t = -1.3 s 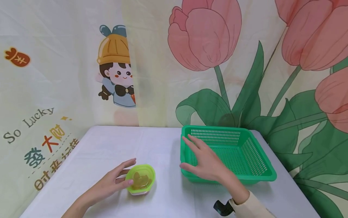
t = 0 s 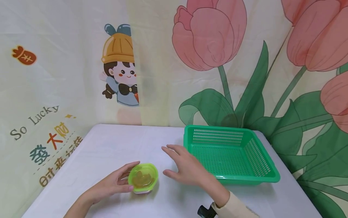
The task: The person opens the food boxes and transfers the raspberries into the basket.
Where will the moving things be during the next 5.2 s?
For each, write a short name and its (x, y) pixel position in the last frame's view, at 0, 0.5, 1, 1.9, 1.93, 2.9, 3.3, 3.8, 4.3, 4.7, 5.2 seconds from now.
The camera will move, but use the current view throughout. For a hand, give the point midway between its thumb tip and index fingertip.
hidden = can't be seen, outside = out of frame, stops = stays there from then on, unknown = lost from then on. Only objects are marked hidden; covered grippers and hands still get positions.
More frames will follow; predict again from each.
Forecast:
right hand: (155, 158) (148, 166) (144, 172) (143, 183) (143, 183) (143, 184) (142, 185) (143, 185) (143, 185) (145, 183) (144, 178)

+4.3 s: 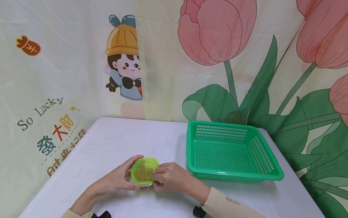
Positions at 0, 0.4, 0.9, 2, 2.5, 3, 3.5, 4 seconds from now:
lime green plastic lid: (145, 171) (145, 169) (145, 167) (147, 156) (152, 144) (152, 138) (153, 140) (157, 145)
right hand: (146, 179) (148, 177) (148, 172) (149, 154) (153, 141) (154, 135) (155, 138) (157, 142)

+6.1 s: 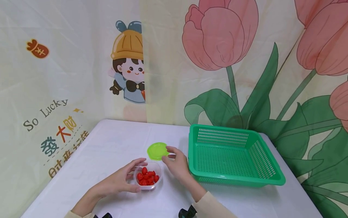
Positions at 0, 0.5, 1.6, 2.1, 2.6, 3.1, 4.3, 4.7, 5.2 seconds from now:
right hand: (156, 150) (150, 153) (143, 167) (139, 175) (137, 178) (136, 180) (135, 182) (138, 178) (148, 168)

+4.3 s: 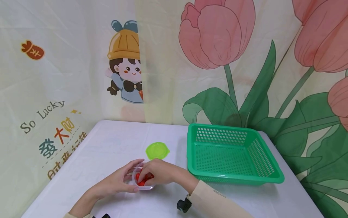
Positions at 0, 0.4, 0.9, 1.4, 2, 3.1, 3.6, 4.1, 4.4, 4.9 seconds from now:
red raspberry: hidden hidden (155, 168) (174, 144) (192, 132) (199, 140) (199, 144) (199, 147) stops
right hand: (133, 182) (136, 179) (147, 168) (166, 145) (183, 133) (190, 140) (190, 143) (190, 146) stops

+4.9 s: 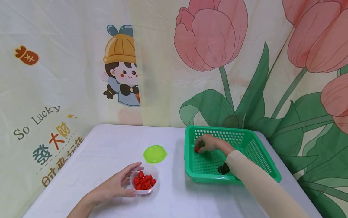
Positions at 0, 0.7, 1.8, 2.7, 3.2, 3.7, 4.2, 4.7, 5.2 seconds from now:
right hand: (188, 149) (189, 140) (163, 153) (143, 170) (139, 176) (139, 179) (137, 182) stops

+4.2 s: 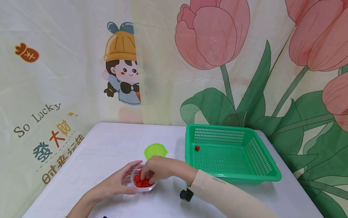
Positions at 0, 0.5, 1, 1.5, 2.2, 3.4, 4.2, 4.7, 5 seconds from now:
red raspberry: hidden hidden hidden (150, 176) (172, 145) (203, 138) (205, 145) stops
right hand: (138, 180) (138, 182) (138, 182) (142, 176) (163, 146) (193, 138) (194, 145) stops

